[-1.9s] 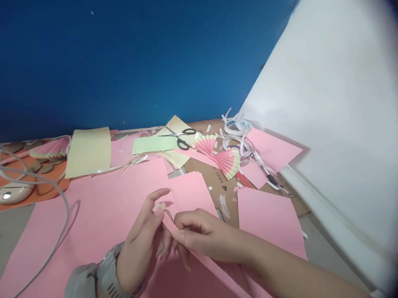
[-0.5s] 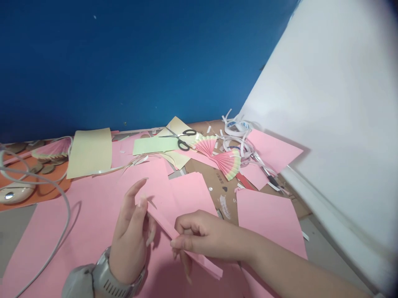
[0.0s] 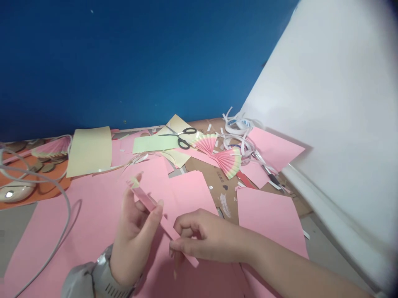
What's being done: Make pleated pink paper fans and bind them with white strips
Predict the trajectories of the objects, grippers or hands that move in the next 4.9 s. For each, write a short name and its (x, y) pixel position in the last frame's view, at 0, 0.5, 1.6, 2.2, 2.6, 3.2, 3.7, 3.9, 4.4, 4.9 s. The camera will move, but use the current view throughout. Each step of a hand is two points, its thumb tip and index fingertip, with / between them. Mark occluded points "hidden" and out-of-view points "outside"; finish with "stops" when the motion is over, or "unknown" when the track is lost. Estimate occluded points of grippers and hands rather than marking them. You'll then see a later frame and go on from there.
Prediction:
pleated pink paper fan with yellow-green edges: (164, 222) (157, 201) (162, 193) (169, 234) (175, 244) (181, 223) (173, 211) stops
right hand: (168, 243)/(181, 249) (170, 230)/(174, 242) (186, 206)/(178, 205) (190, 199)/(183, 200) (188, 207)/(183, 206) (189, 204)/(183, 197) (190, 207)/(179, 200) (188, 205)/(180, 200) (190, 191)/(187, 194) (185, 197)/(182, 197)

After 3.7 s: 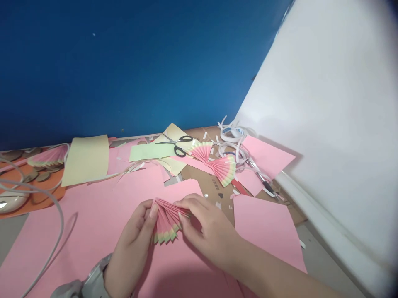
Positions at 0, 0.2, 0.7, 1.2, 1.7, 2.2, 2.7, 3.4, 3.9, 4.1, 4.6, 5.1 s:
pleated pink paper fan with yellow-green edges: (167, 220) (167, 219) (171, 221) (170, 221) (162, 220) (158, 219) (159, 218) (157, 220) (159, 223) (159, 225) (155, 226) (169, 252)
left hand: (159, 206)/(166, 199) (158, 204)/(165, 199) (163, 207)/(169, 199) (162, 205)/(168, 200) (157, 202)/(163, 199) (157, 201)/(164, 194) (152, 200)/(158, 189) (151, 200)/(159, 192) (158, 203)/(161, 196) (158, 204)/(161, 197) (157, 205)/(167, 209) (179, 232)/(179, 261)
right hand: (185, 216)/(174, 209) (183, 214)/(175, 208) (185, 200)/(182, 202) (180, 206)/(177, 206) (170, 235)/(163, 207) (180, 226)/(167, 201) (179, 223)/(169, 206) (176, 214)/(175, 214) (174, 221)/(165, 223) (174, 220)/(164, 223) (172, 232)/(162, 228) (175, 221)/(175, 221)

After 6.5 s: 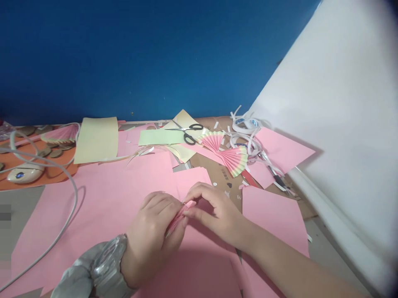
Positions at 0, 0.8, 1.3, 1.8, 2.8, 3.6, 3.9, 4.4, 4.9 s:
pleated pink paper fan with yellow-green edges: (178, 216) (176, 210) (185, 211) (184, 211) (182, 193) (186, 201) (185, 202) (190, 209) (186, 209)
left hand: (186, 215)/(187, 218) (180, 207)/(185, 202) (181, 208)/(183, 212) (182, 210)/(186, 214) (165, 193)/(165, 184) (168, 206)/(169, 196) (178, 207)/(180, 194) (174, 211)/(181, 206) (179, 211)/(181, 205)
right hand: (186, 208)/(188, 208) (189, 204)/(189, 210) (189, 210)/(188, 215) (190, 209)/(192, 215) (202, 193)/(202, 195) (200, 203)/(193, 201) (202, 200)/(192, 202) (194, 208)/(190, 204) (191, 208)/(191, 208)

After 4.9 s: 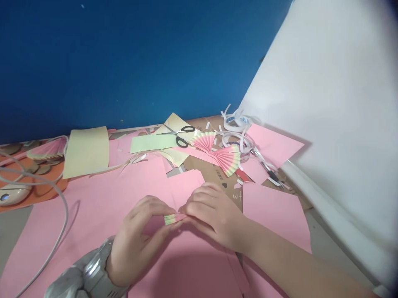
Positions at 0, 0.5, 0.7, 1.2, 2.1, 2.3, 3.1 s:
pleated pink paper fan with yellow-green edges: (180, 217) (176, 213) (176, 212) (171, 204) (170, 209) (169, 206) (177, 202)
left hand: (173, 219)/(174, 213) (170, 216)/(168, 210) (167, 217)/(166, 214) (161, 202)/(157, 202) (167, 200)/(176, 197) (167, 200)/(175, 195) (162, 200)/(163, 217)
right hand: (185, 216)/(185, 215) (188, 213)/(187, 213) (190, 208)/(190, 212) (187, 206)/(180, 207) (186, 214)/(184, 205) (187, 204)/(187, 208) (196, 187)/(209, 208)

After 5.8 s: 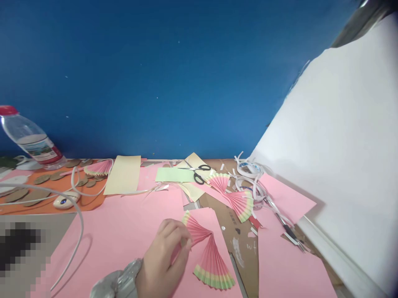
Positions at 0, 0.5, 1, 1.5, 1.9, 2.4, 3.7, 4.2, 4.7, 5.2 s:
pleated pink paper fan with yellow-green edges: (206, 247) (202, 242) (192, 235) (182, 232) stops
thin white tape roll: (248, 178) (248, 178) (248, 178) (244, 178) (249, 154) (187, 240) (192, 260) (191, 259) (202, 270) (205, 276)
left hand: (189, 243)/(194, 250) (202, 280)/(208, 239) (203, 283)/(209, 248) (202, 272)/(203, 239) (200, 268)/(205, 249) (169, 239)/(180, 246) outside (198, 295)/outside outside outside

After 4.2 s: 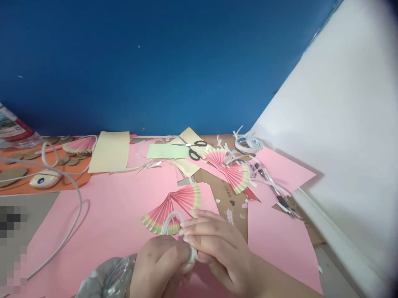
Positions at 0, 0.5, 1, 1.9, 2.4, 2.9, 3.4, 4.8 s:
pleated pink paper fan with yellow-green edges: (173, 204) (173, 204) (173, 204) (173, 204) (173, 204) (173, 204) (173, 204) (182, 223)
thin white tape roll: (178, 236) (192, 247) (195, 252) (202, 253) (201, 216) (220, 232) (227, 242) (243, 226)
left hand: (189, 264)/(196, 278) (196, 270)/(201, 282) (200, 278)/(206, 280) outside (177, 228)/(180, 239) (184, 235)/(185, 244) (191, 245)/(196, 260) (189, 195)/(185, 205)
right hand: (205, 254)/(187, 244) (210, 258)/(195, 252) (204, 238)/(194, 245) (206, 227)/(211, 251) (207, 231)/(214, 237) (222, 251)/(231, 260) (223, 255)/(233, 268) (238, 237)/(229, 235)

